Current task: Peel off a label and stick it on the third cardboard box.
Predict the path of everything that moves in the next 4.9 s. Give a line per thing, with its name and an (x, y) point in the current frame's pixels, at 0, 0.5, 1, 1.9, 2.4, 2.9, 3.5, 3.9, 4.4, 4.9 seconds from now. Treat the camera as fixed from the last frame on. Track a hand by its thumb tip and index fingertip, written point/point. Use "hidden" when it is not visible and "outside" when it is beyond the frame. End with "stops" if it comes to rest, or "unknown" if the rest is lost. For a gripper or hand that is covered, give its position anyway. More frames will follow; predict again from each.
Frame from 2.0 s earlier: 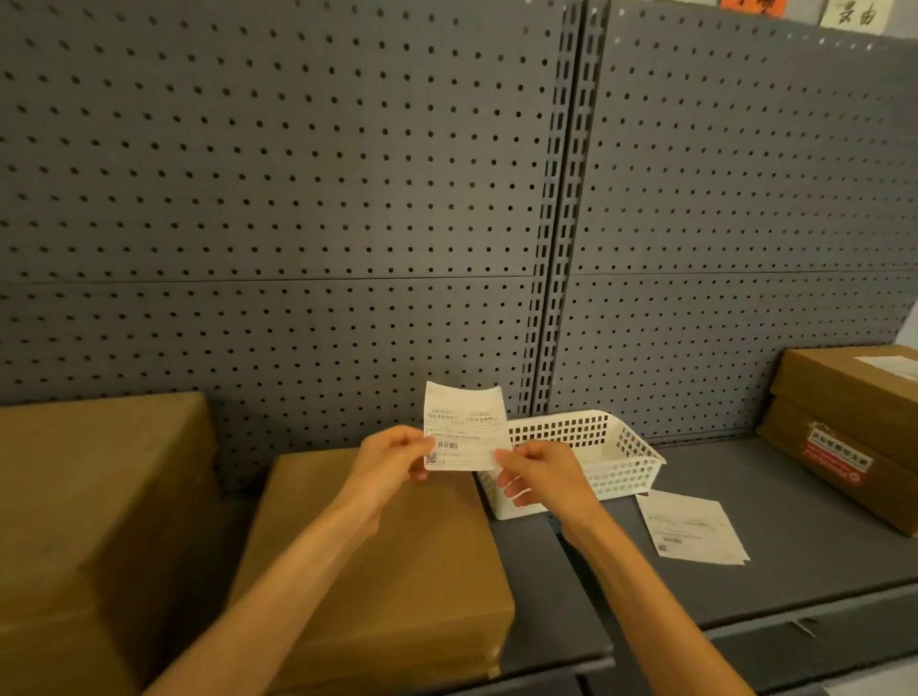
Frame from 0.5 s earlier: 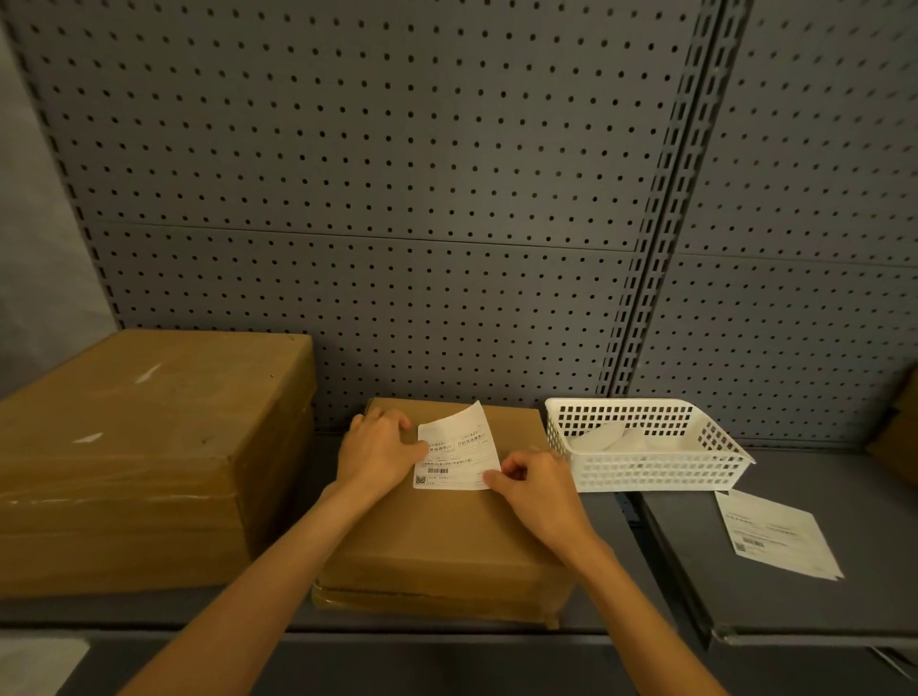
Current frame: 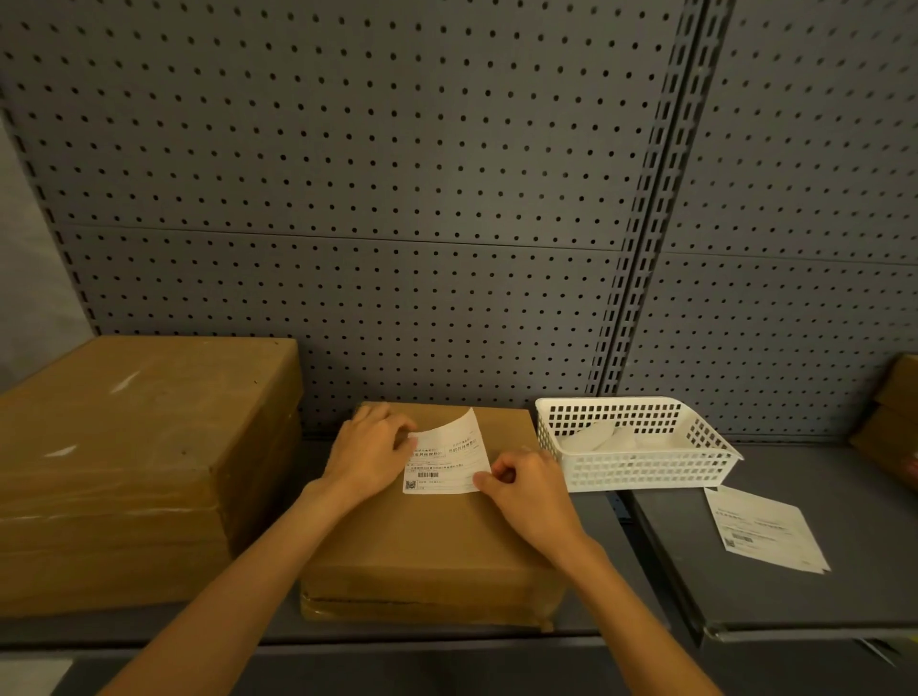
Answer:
brown cardboard box: (435, 519) (435, 519) (435, 519) (435, 519) (435, 519) (435, 519) (435, 519) (435, 519) (444, 515) (457, 433)
white shipping label: (446, 455) (437, 461) (439, 462) (455, 465) (455, 465) (455, 465) (455, 465) (455, 465) (455, 465) (467, 397)
left hand: (416, 431)/(415, 415) (400, 442)/(400, 413) (393, 440)/(395, 412) (442, 465)/(448, 429) (444, 469)/(442, 425) (418, 458)/(424, 421) (430, 467)/(421, 422) (429, 485)/(419, 428) (374, 493)/(360, 502) (372, 438)/(364, 418)
right hand: (472, 471)/(491, 491) (450, 441)/(468, 429) (420, 461)/(422, 428) (472, 458)/(471, 427) (467, 478)/(466, 429) (486, 461)/(471, 433) (471, 476)/(481, 429) (492, 464)/(492, 431) (526, 499)/(530, 501) (545, 464)/(549, 438)

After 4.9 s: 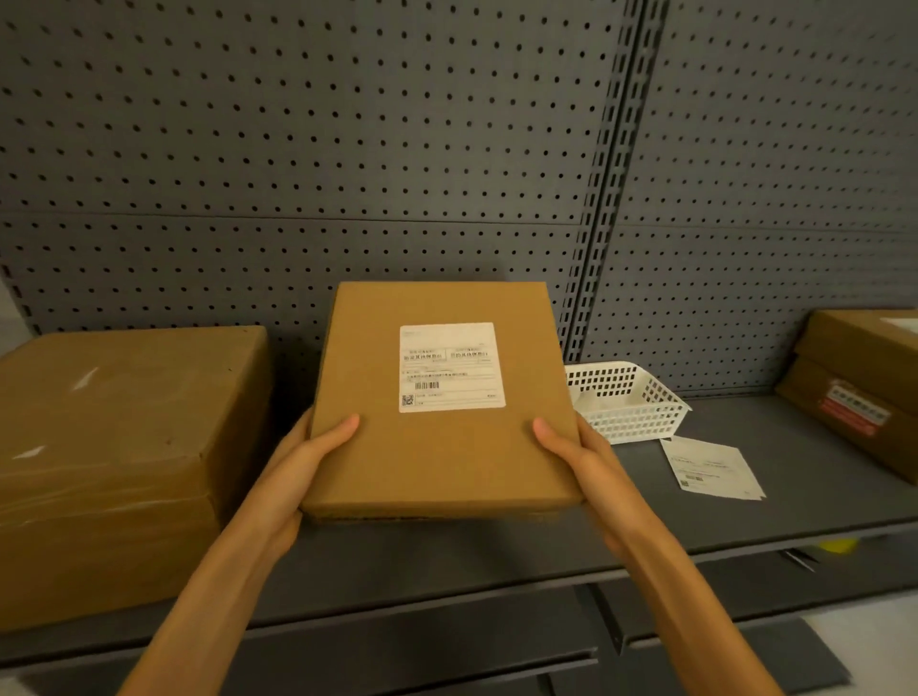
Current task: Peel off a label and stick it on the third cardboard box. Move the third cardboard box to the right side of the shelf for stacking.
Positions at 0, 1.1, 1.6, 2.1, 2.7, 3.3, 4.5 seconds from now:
brown cardboard box: (445, 402) outside outside hidden outside outside (770, 318)
white shipping label: (450, 367) outside hidden hidden outside outside outside
left hand: (366, 410)/(350, 395) outside/(881, 363) outside unknown
right hand: (531, 421)/(530, 399) outside unknown

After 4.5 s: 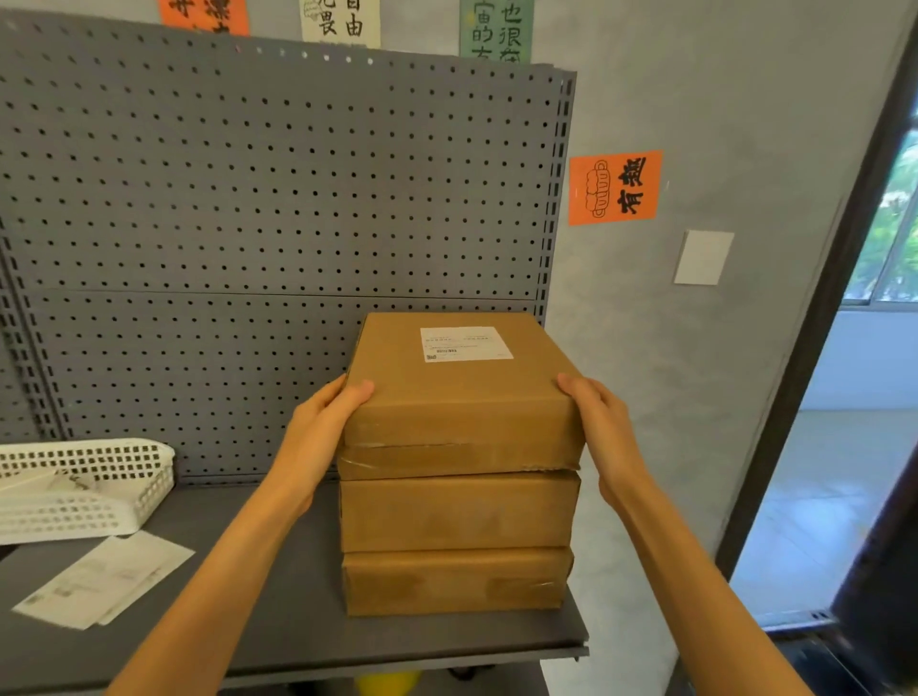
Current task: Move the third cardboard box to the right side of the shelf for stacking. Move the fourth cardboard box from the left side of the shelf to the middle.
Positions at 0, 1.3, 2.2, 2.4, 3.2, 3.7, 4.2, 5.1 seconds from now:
brown cardboard box: (459, 390) (418, 387) stops
left hand: (367, 375)/(368, 367) (191, 555)/(177, 505) unknown
right hand: (563, 372)/(562, 371) (444, 497)/(445, 450) unknown

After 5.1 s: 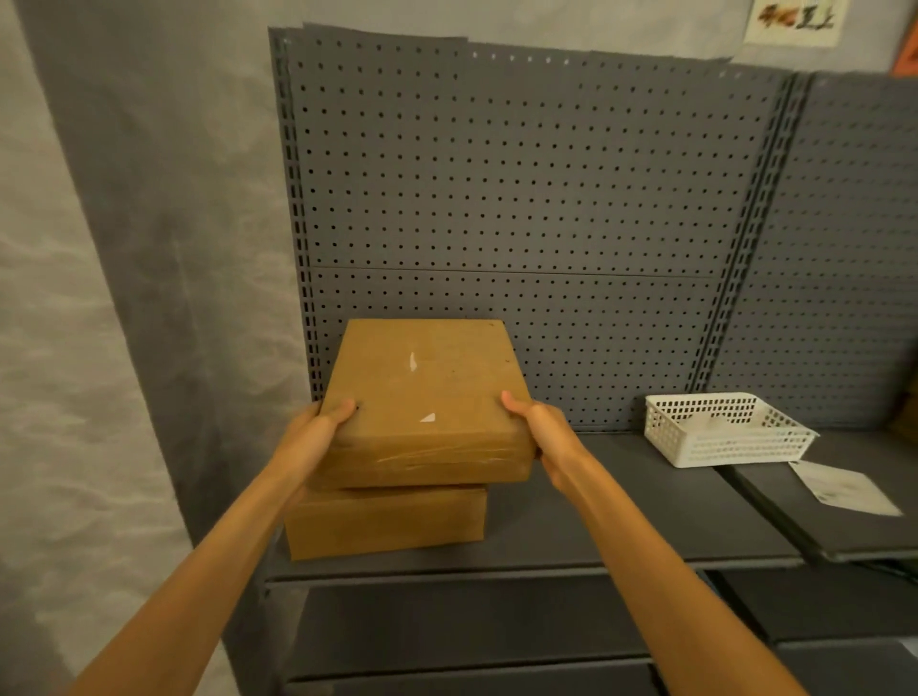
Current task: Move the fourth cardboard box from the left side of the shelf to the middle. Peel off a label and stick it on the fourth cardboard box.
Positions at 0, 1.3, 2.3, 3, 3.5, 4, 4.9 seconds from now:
taped cardboard box with white marks: (426, 402) (603, 479) (593, 467) stops
white shipping label: (845, 488) (845, 488) (845, 488) (845, 488) (838, 488) (832, 440) (759, 401)
left hand: (355, 394)/(347, 398) (563, 470)/(533, 476) (676, 441)/(673, 436) (716, 464)/(712, 475) (718, 463)/(714, 469) (724, 446)/(734, 449) (723, 433)/(725, 431)
right hand: (499, 392)/(501, 400) (680, 466)/(677, 478) (722, 456)/(730, 476) (866, 492)/(884, 515) (881, 503)/(886, 510) (872, 457)/(877, 462) (791, 419)/(806, 424)

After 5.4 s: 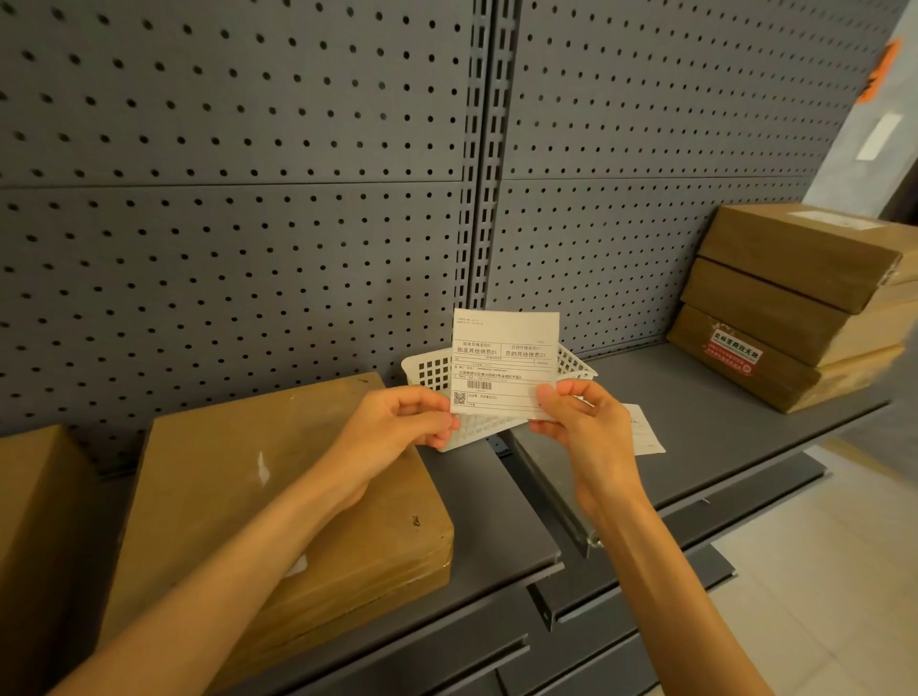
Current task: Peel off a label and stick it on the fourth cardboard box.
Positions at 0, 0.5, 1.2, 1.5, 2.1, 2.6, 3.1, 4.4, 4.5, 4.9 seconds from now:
white shipping label: (505, 364) (498, 369) (474, 404) (471, 409) (516, 379) (568, 360) (596, 356) (319, 349) (303, 353) (272, 399)
label backing paper: hidden hidden hidden hidden (447, 380) (455, 364) (448, 368) (464, 369) stops
left hand: (451, 419)/(459, 409) (444, 414)/(453, 421) (453, 422)/(456, 426) (456, 420)/(463, 423) (413, 382)/(422, 389) (407, 355)/(412, 368) (427, 363)/(418, 374) (280, 374)/(297, 371) (255, 380)/(274, 377) (223, 439)/(224, 434)
right hand: (538, 387)/(553, 394) (531, 393)/(547, 398) (463, 420)/(455, 414) (463, 418)/(452, 422) (552, 374)/(542, 380) (628, 362)/(616, 359) (630, 362)/(620, 362) (354, 361)/(350, 350) (350, 351)/(360, 336) (310, 401)/(319, 423)

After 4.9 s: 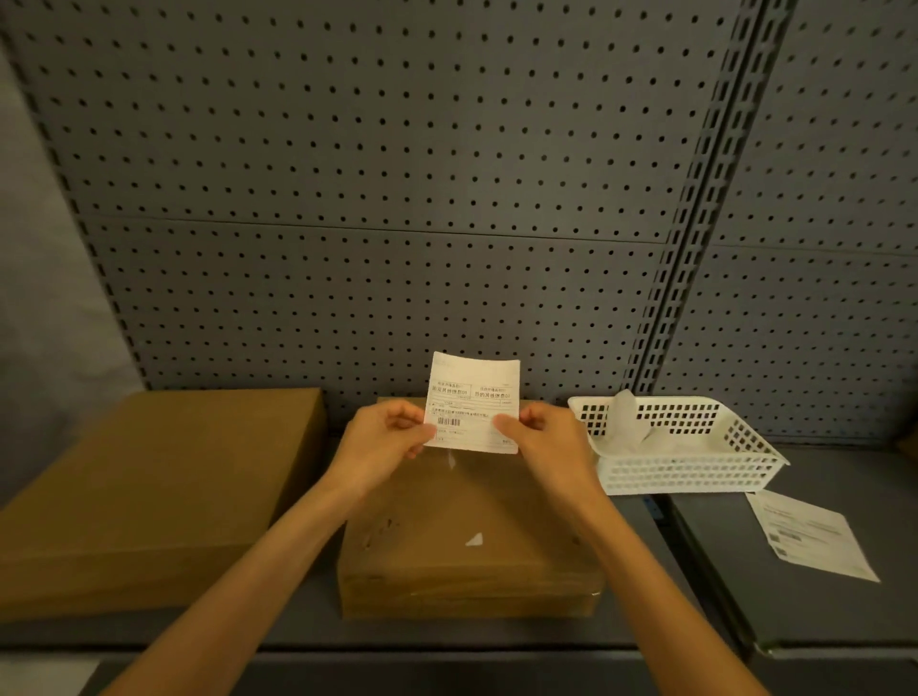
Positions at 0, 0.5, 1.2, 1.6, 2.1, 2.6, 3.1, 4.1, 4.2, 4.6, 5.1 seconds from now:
white shipping label: (472, 405) (465, 443) (464, 445) (462, 446) (462, 447) (475, 450) (465, 457) stops
left hand: (434, 426)/(436, 423) (434, 464)/(431, 452) (430, 456)/(414, 448) (428, 423)/(416, 423) (413, 424)/(414, 411) (401, 433)/(409, 411) (401, 430)/(410, 408) (442, 453)/(443, 416) (442, 452)/(444, 415) (441, 455)/(442, 418) (426, 465)/(414, 414)
right hand: (498, 414)/(501, 434) (491, 449)/(510, 469) (485, 451)/(498, 469) (487, 452)/(501, 467) (486, 445)/(504, 462) (420, 449)/(422, 418) (486, 453)/(487, 420) (497, 460)/(500, 425) (499, 476)/(499, 437) (456, 464)/(461, 424) (501, 467)/(512, 421)

